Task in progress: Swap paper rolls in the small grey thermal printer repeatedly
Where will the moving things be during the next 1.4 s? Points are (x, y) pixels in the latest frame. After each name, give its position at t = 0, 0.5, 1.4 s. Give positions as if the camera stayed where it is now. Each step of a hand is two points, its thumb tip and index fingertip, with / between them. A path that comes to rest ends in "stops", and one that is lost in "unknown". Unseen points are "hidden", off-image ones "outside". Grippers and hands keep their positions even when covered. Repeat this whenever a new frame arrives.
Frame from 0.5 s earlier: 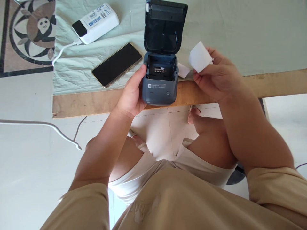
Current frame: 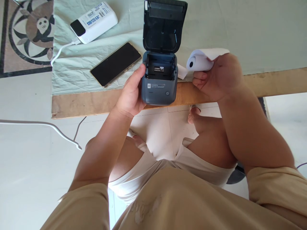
white paper roll: (201, 61) (202, 53) (161, 76)
right hand: (207, 62)/(208, 58) (200, 67)/(214, 51) (174, 84)/(170, 86)

